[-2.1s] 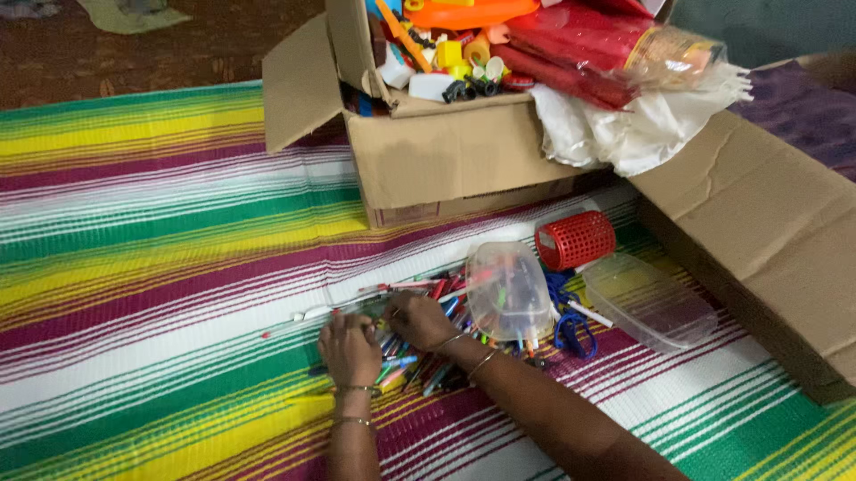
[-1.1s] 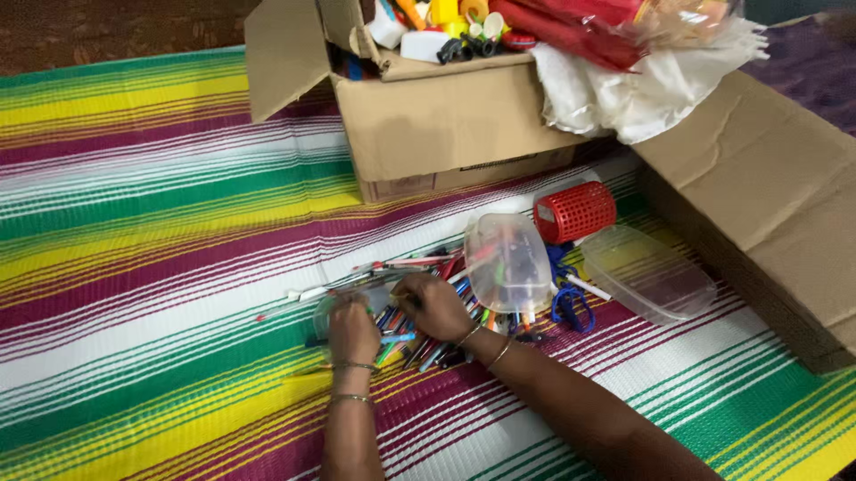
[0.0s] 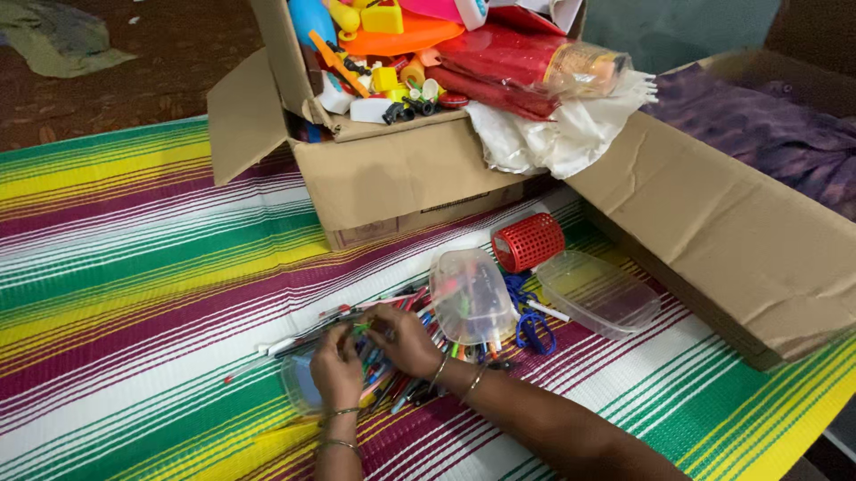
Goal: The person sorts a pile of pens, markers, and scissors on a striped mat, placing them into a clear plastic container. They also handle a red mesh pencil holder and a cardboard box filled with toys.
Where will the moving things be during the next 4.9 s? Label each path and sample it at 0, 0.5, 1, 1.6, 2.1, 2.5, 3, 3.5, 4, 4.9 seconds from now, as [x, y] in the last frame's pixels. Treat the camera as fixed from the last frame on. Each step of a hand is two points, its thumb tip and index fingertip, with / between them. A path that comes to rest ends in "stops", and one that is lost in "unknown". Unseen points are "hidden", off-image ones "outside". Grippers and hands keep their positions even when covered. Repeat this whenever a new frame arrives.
clear plastic container: [472, 297] [472, 297] [472, 297] [472, 297] [472, 297] [472, 297] [472, 297] [483, 286] stops
bunch of pens and markers: [399, 361] [399, 361] [399, 361] [399, 361] [395, 354] [397, 353] [398, 355] [400, 346] [402, 343] [415, 344]
small green plastic disc: [361, 325] [439, 105] hidden hidden hidden hidden hidden hidden hidden hidden
left hand: [351, 340]/[347, 327] [372, 339]/[363, 332] [372, 336]/[365, 329] [380, 336]/[371, 330] [369, 333]/[360, 321] [361, 335]/[355, 310] [360, 339]/[357, 318] [359, 336]/[356, 316] [392, 339]/[363, 314] [391, 325]/[373, 314]
right hand: [370, 336]/[366, 321] [454, 106]/[457, 101] [424, 69]/[424, 59] [404, 298]/[399, 280] [402, 358]/[396, 335] [412, 302]/[397, 295] [403, 303]/[387, 294] [411, 297]/[403, 292] [404, 319]/[408, 314] [453, 274]/[454, 272]

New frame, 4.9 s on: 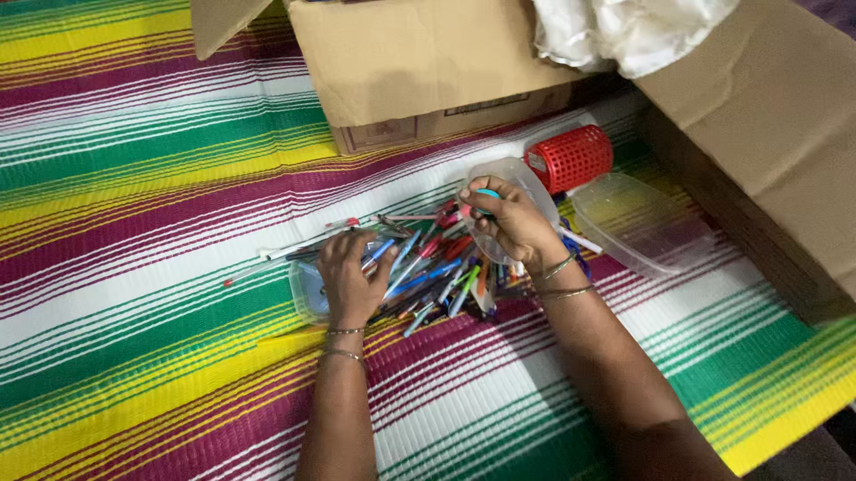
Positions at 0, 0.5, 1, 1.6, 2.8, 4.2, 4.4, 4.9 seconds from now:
clear plastic container: [511, 203] [513, 213] [482, 223] [403, 258] [412, 257] [513, 287] [515, 285] [511, 279]
clear lid with blue label: [321, 287] [321, 287] [321, 287] [321, 287] [321, 287] [338, 292] stops
bunch of pens and markers: [421, 271] [438, 268] [420, 260] [393, 268] stops
small teal toy piece: [487, 195] hidden hidden hidden [569, 216] hidden hidden hidden
left hand: [395, 249]/[374, 235] [439, 290]/[426, 249] [386, 265]/[376, 232] [305, 270]/[240, 254] [386, 249]/[358, 223] [290, 278]/[276, 249] [280, 282]/[271, 262] [264, 291]/[254, 284]
right hand: [471, 193]/[472, 190] [574, 204]/[567, 196] [514, 225]/[527, 207] [451, 292]/[430, 258] [540, 216]/[539, 208] [471, 262]/[472, 254] [472, 261]/[473, 252] [479, 269]/[479, 257]

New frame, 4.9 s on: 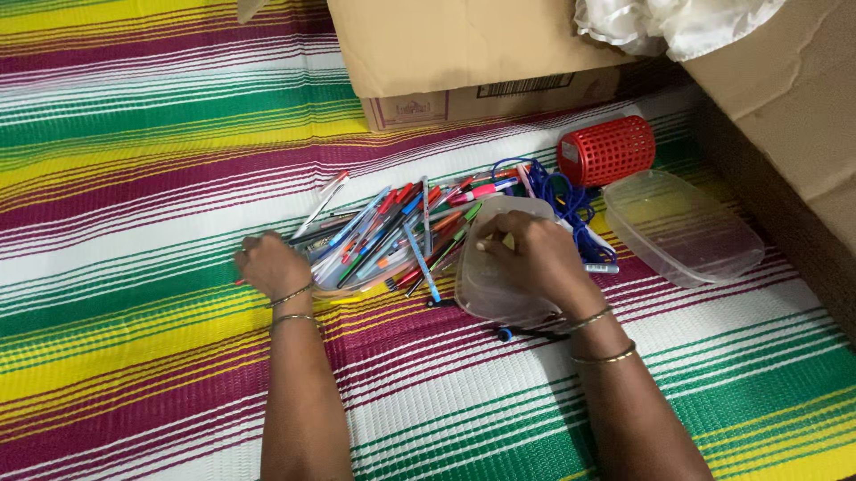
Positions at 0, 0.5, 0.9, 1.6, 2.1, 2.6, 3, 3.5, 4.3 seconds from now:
clear plastic container: [508, 258] [512, 251] [544, 253] stops
clear lid with blue label: [356, 267] [368, 264] [333, 261] [350, 259] [314, 253] [317, 265] stops
bunch of pens and markers: [396, 232] [395, 231] [397, 226] [414, 225] [389, 232] [370, 235] stops
small teal toy piece: hidden hidden hidden hidden hidden [465, 254] [470, 253] [489, 230] hidden
left hand: [283, 251]/[276, 243] [328, 218]/[330, 210] [405, 236]/[364, 225] [456, 266]/[438, 227] [384, 243]/[366, 223] [452, 237]/[465, 230] [440, 229]/[455, 231] [428, 238]/[426, 209] [427, 255]/[423, 225]
right hand: [480, 248]/[483, 235] [432, 281]/[427, 271] [459, 273]/[444, 264] [464, 268]/[456, 249] [463, 262]/[443, 245] [447, 261]/[456, 232] [453, 253]/[460, 236] [471, 230]/[465, 220] outside

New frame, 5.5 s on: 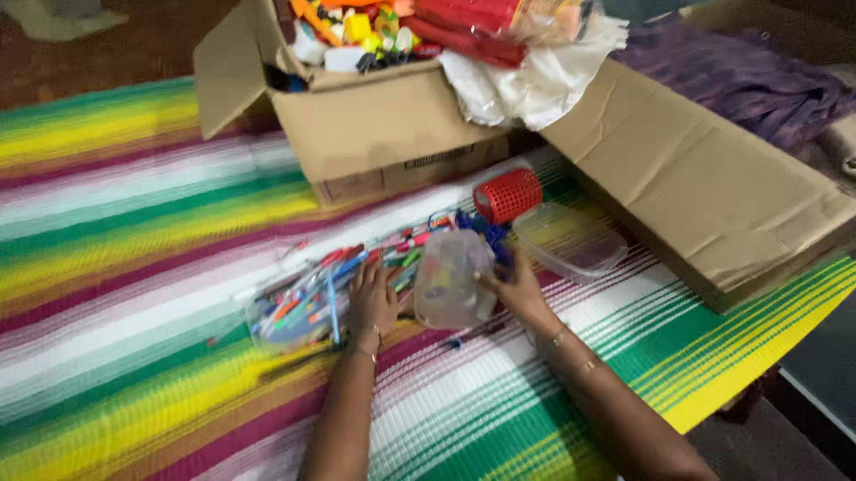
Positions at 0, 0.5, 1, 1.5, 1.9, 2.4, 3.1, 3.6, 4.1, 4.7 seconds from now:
clear plastic container: [455, 279] [445, 287] [457, 269] [452, 272] [452, 272] [452, 272] [446, 264] [445, 273] [458, 262] [467, 249]
clear lid with blue label: [292, 318] [292, 318] [292, 318] [292, 318] [292, 318] [292, 318] [292, 318] [306, 323] [360, 308] [369, 314]
bunch of pens and markers: [334, 283] [334, 283] [334, 283] [334, 283] [334, 283] [334, 283] [334, 283] [334, 283] [381, 277] [389, 278]
clear pen with red ends: [230, 333] [230, 333] [230, 333] [230, 333] [230, 333] hidden hidden hidden [288, 313] [286, 316]
thin black stick: [294, 361] [294, 361] [294, 361] [294, 361] [294, 361] [294, 361] [294, 361] [294, 361] [364, 347] [344, 354]
left hand: [391, 284]/[386, 264] [394, 278]/[397, 269] [415, 240]/[410, 229] [412, 246]/[415, 240] [394, 169]/[391, 163] [395, 35]/[391, 25] [304, 263]/[264, 244] [287, 315]/[248, 303] [359, 320]/[316, 310] [328, 307]/[308, 301]
right hand: [476, 273]/[504, 237] [477, 285]/[484, 247] [489, 257]/[491, 253] [483, 260]/[484, 256] [483, 265]/[483, 260] [484, 265]/[483, 263] [482, 258]/[480, 257] [489, 257]/[488, 259] [466, 270]/[496, 232] [467, 299]/[501, 236]

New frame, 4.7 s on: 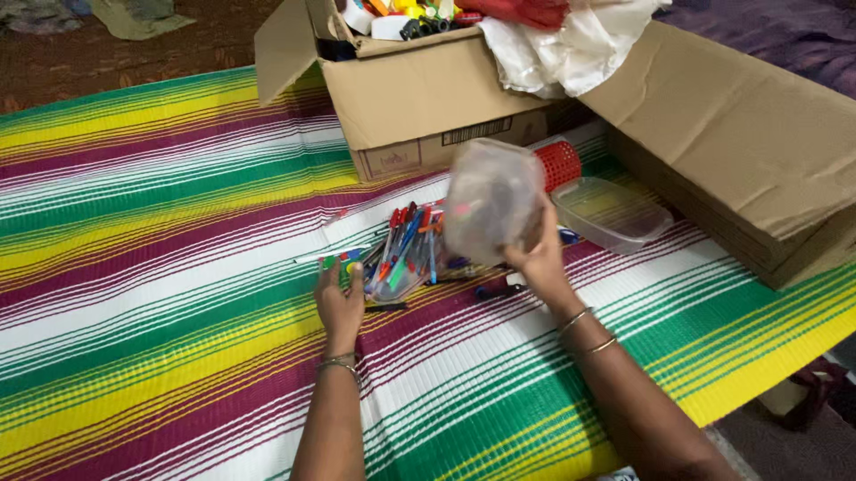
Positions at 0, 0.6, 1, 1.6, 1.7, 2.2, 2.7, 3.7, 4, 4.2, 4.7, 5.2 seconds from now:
clear plastic container: [494, 200] [235, 271] [239, 275] [225, 278] stops
clear lid with blue label: [396, 274] [387, 275] [381, 276] [448, 277] stops
bunch of pens and markers: [415, 243] [415, 243] [430, 242] [458, 243] [458, 243] [458, 243] [458, 243] [458, 243] [458, 243] [458, 243] [458, 243] [445, 263]
handful of small colorful discs: [341, 262] [341, 262] [341, 262] [341, 262] [334, 259] hidden hidden [355, 261] [374, 253] [381, 258] [410, 229] [443, 197]
left hand: [358, 263]/[339, 259] [222, 300]/[201, 302] [269, 278]/[253, 269] [348, 284]/[322, 266] [344, 288]/[320, 269] [344, 296]/[324, 269] [351, 293]/[345, 273] [356, 266]/[362, 259] [357, 263]/[354, 254] [366, 262]/[366, 250] [372, 268]/[360, 254] [427, 258]/[406, 240]
right hand: [492, 251]/[528, 190] [344, 248]/[322, 226] [371, 259]/[373, 241] [371, 258]/[375, 238] [347, 263]/[354, 232] [333, 282]/[324, 257] [356, 282]/[358, 270] [364, 255]/[373, 269] [376, 236]/[367, 255] [372, 238]/[366, 251] [414, 238]/[403, 219] [451, 202]/[443, 188]

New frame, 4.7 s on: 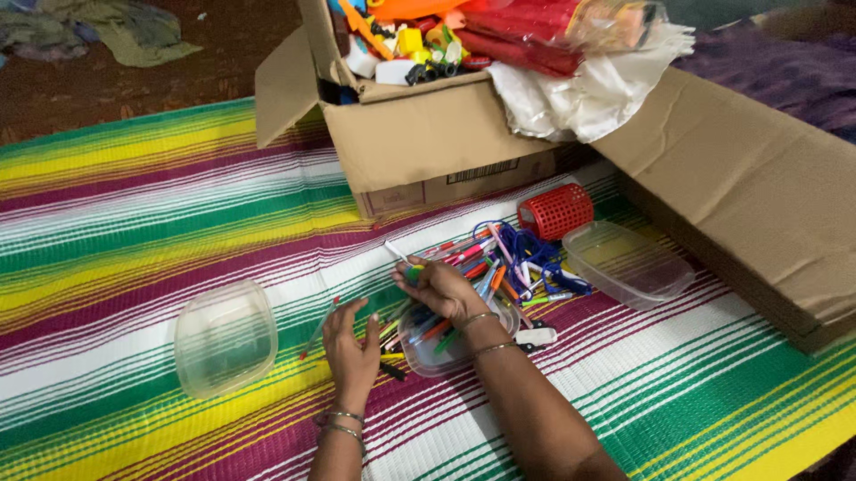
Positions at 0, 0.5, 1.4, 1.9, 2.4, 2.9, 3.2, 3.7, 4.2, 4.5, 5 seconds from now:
clear plastic container: [225, 338] [225, 338] [225, 338] [225, 338] [225, 338] [225, 338] [225, 338] [225, 338] [221, 331] [282, 306] [350, 316]
clear lid with blue label: [456, 334] [456, 334] [456, 334] [456, 334] [456, 334] [456, 334] [456, 334] [457, 324] [444, 320] stops
bunch of pens and markers: [471, 283] [449, 305] [447, 263] [447, 263] [447, 263] [447, 263] [447, 263] [450, 283] [455, 284] [456, 291] [454, 296]
handful of small colorful discs: [413, 273] [448, 241] [433, 29] [422, 28] [421, 39] [421, 36] [421, 36] hidden hidden hidden hidden
thin black stick: [391, 370] [391, 370] [391, 370] [391, 370] [391, 370] [391, 370] [391, 370] [354, 336] [357, 331] [357, 331] hidden
left hand: [374, 318]/[362, 302] [431, 305]/[410, 286] [445, 306]/[420, 281] [447, 303]/[421, 280] [447, 303]/[422, 279] [439, 306]/[414, 280] [438, 304]/[416, 277] [432, 306]/[414, 278] [291, 323]/[251, 316] [326, 338]/[319, 331] [386, 337]/[380, 327]
right hand: [418, 280]/[405, 259] [456, 244]/[447, 228] [440, 26]/[434, 21] [420, 30]/[429, 22] [426, 25]/[427, 18] [465, 228]/[468, 207] [548, 245]/[557, 230] [474, 287]/[469, 263] [460, 312]/[464, 301] [468, 309]/[472, 299] [478, 308]/[480, 300]

